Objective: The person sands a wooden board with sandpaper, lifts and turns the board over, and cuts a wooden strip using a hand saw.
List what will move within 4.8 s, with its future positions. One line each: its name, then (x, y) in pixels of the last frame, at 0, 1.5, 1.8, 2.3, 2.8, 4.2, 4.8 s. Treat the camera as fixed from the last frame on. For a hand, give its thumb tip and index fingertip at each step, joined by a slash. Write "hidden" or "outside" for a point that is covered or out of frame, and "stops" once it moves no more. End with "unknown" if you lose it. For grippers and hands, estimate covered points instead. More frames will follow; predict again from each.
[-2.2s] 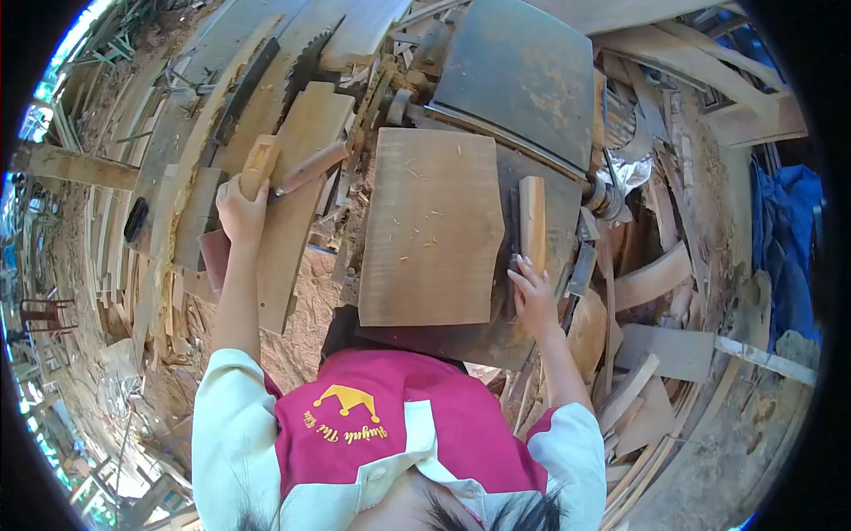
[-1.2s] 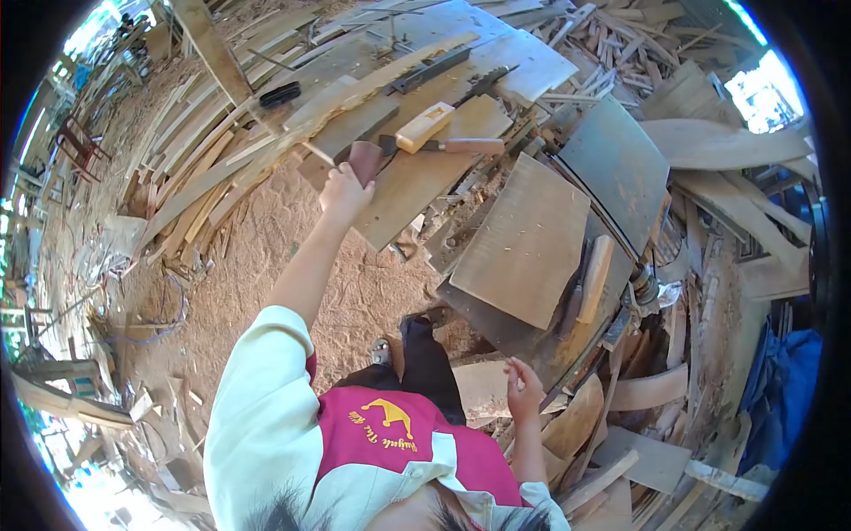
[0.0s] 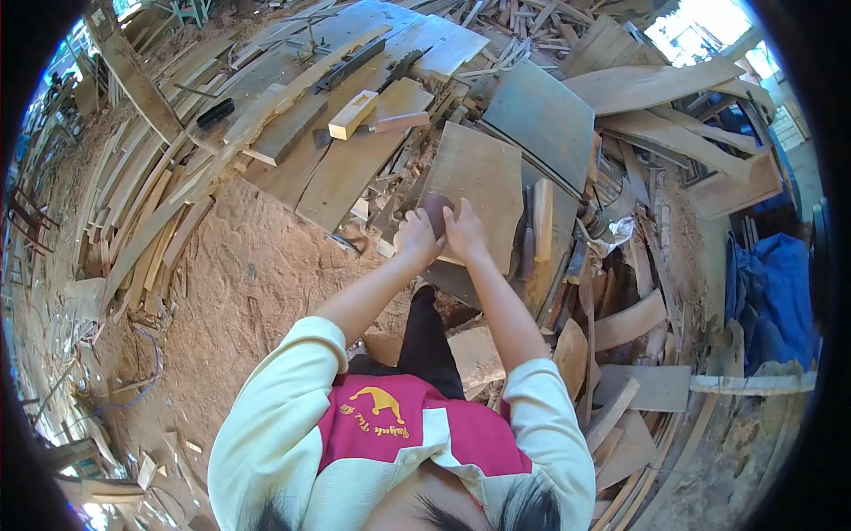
reddish-brown folded sandpaper: (436, 212) (435, 174) (450, 119) (460, 137) (454, 235) (483, 218) (492, 203)
left hand: (444, 239)/(418, 217) (455, 208)/(425, 188) (466, 144)/(442, 131) (479, 164)/(452, 148) (471, 280)/(444, 257) (499, 260)/(474, 237) (505, 247)/(484, 223)
right hand: (447, 208)/(466, 200) (439, 159)/(453, 168) (451, 106)/(464, 115) (462, 126)/(473, 133) (459, 221)/(471, 226) (490, 205)/(493, 211) (499, 191)/(503, 199)

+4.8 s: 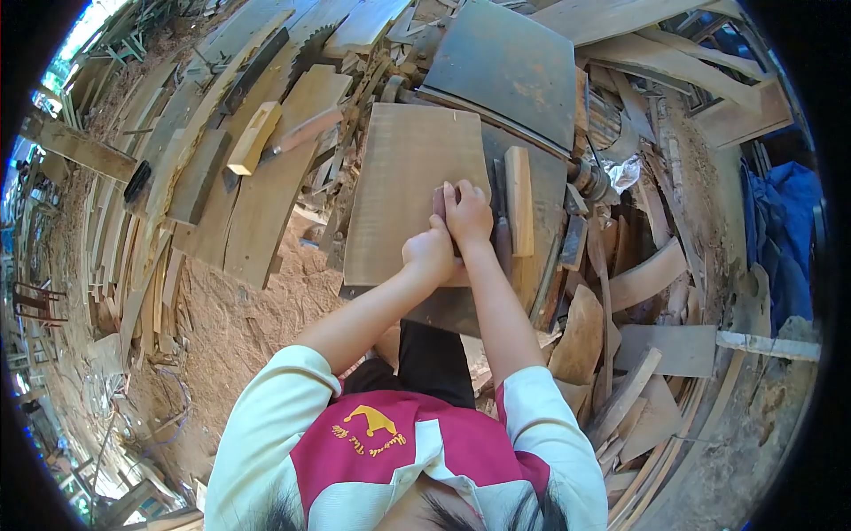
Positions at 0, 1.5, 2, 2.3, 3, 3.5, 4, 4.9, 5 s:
reddish-brown folded sandpaper: (440, 204) (458, 258) (461, 126) (455, 91) (428, 252) (429, 169) (428, 92) (403, 254) (401, 242)
left hand: (465, 259)/(435, 232) (473, 314)/(448, 285) (482, 167)/(455, 145) (482, 118)/(451, 107) (448, 304)/(415, 280) (454, 214)/(423, 194) (453, 122)/(423, 113) (431, 303)/(395, 279) (432, 294)/(396, 272)
right hand: (448, 185)/(458, 192) (469, 239)/(477, 247) (467, 108)/(477, 119) (455, 78)/(463, 89) (434, 231)/(445, 241) (433, 148)/(447, 157) (431, 76)/(441, 86) (409, 228)/(422, 235) (407, 218)/(420, 226)

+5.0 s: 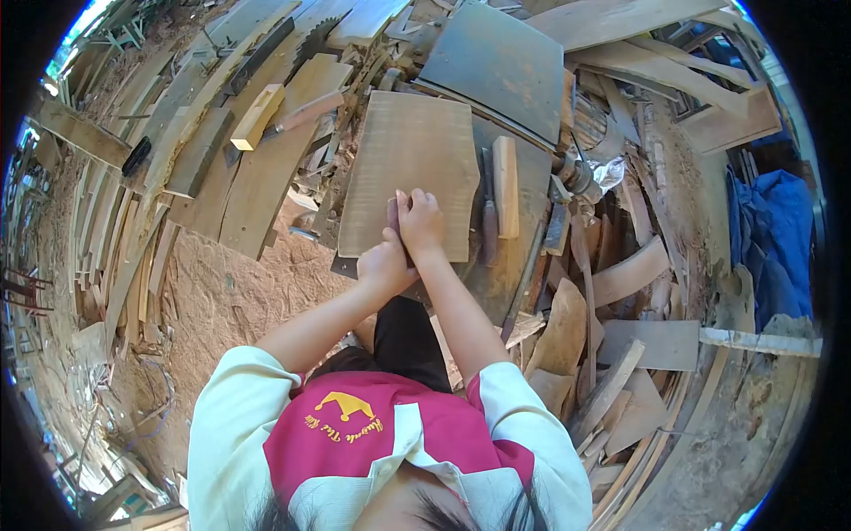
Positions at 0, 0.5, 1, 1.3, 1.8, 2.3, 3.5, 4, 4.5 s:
reddish-brown folded sandpaper: (394, 216) (400, 99) (404, 91) (386, 156) (368, 228) (378, 134) (351, 226) (365, 138) (373, 89)
left hand: (422, 267)/(388, 245) (417, 129)/(393, 120) (421, 120)/(394, 108) (406, 195)/(374, 179) (388, 279)/(356, 252) (399, 169)/(369, 153) (380, 272)/(343, 252) (391, 175)/(356, 162) (394, 117)/(361, 106)
right hand: (400, 194)/(411, 203) (402, 83)/(414, 91) (410, 74)/(417, 84) (394, 134)/(403, 143) (378, 203)/(388, 213) (386, 114)/(396, 124) (359, 201)/(370, 209) (373, 119)/(384, 127) (377, 73)/(388, 82)

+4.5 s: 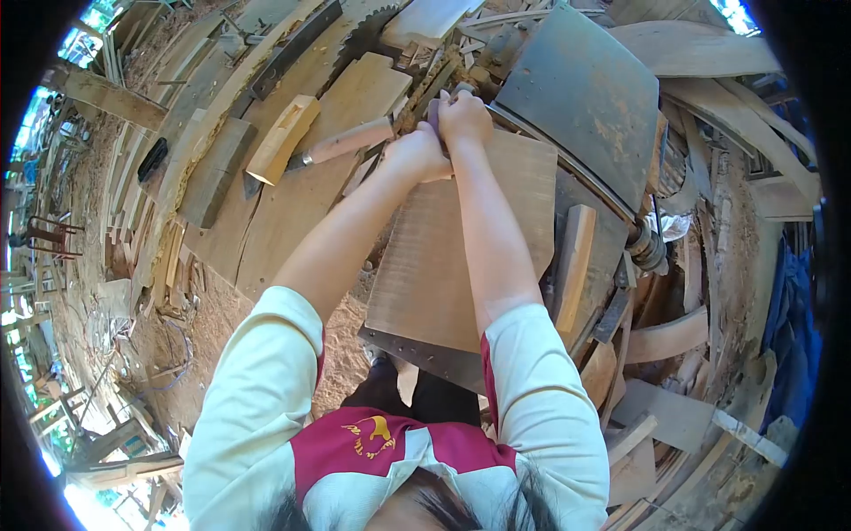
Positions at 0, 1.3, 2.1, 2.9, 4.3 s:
reddish-brown folded sandpaper: (435, 117) (447, 247) (481, 142) (471, 308) (512, 229)
left hand: (458, 164)/(418, 137) (466, 310)/(432, 275) (507, 193)/(468, 169) (483, 362)/(454, 329) (525, 289)/(497, 255)
right hand: (443, 94)/(456, 106) (464, 219)/(472, 232) (487, 119)/(498, 130) (488, 286)/(494, 292) (528, 206)/(532, 216)

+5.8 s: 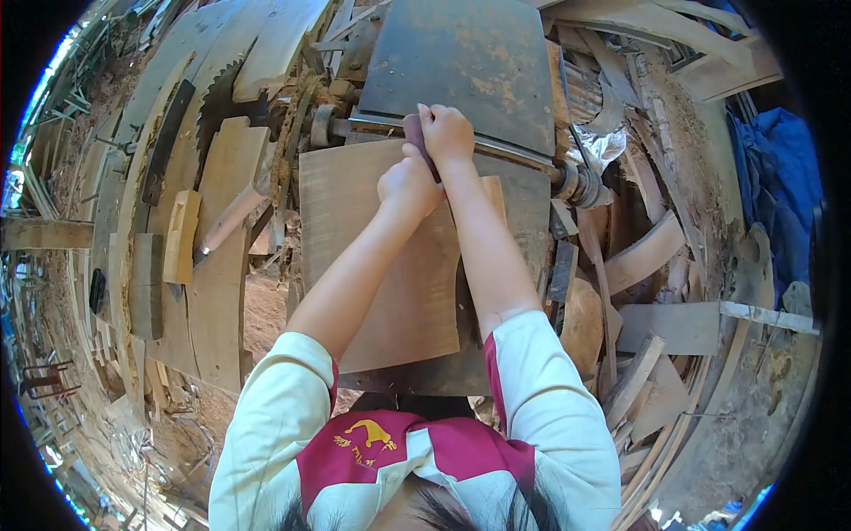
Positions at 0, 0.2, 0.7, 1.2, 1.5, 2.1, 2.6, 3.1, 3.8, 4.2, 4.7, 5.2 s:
reddish-brown folded sandpaper: (415, 135) (413, 179) (399, 335) (383, 245) (372, 133) (369, 204) (372, 341) (352, 221) (345, 146) (342, 302) (334, 331) (315, 172)
left hand: (446, 183)/(407, 162) (445, 232)/(404, 207) (430, 379)/(391, 361) (420, 299)/(380, 278) (406, 178)/(367, 162) (403, 257)/(361, 238) (410, 384)/(370, 367) (392, 271)/(350, 253) (380, 188)/(341, 177) (381, 348)/(337, 329) (381, 378)/(337, 357) (355, 212)/(311, 202)
right hand: (423, 106)/(431, 119) (424, 147)/(430, 156) (411, 308)/(421, 311) (395, 210)/(406, 219) (384, 106)/(394, 117) (379, 171)/(390, 181) (382, 312)/(394, 317) (363, 183)/(374, 194) (353, 115)/(364, 125) (343, 266)/(356, 271) (339, 300)/(353, 307) (318, 139)/(332, 148)

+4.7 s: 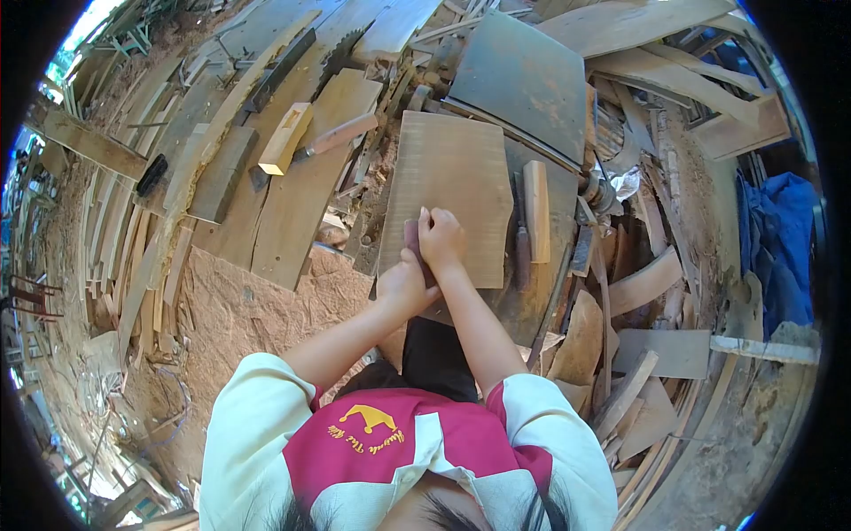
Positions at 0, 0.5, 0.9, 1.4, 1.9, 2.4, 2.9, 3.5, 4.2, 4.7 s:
reddish-brown folded sandpaper: (412, 239) (419, 123) (426, 118) (398, 250) (394, 238) (409, 106) (419, 159) (434, 257) (451, 102) (454, 174)
left hand: (443, 288)/(406, 266) (447, 155)/(411, 142) (452, 148)/(416, 133) (431, 294)/(392, 275) (426, 279)/(386, 262) (436, 131)/(402, 124) (445, 193)/(411, 180) (459, 300)/(427, 281) (475, 130)/(445, 119) (482, 212)/(450, 198)
right hand: (425, 211)/(431, 224) (426, 101)/(432, 113) (434, 97)/(437, 107) (408, 221)/(413, 230) (404, 207)/(409, 216) (416, 84)/(422, 94) (427, 135)/(433, 144) (451, 228)/(455, 240) (460, 86)/(462, 97) (464, 149)/(468, 158)

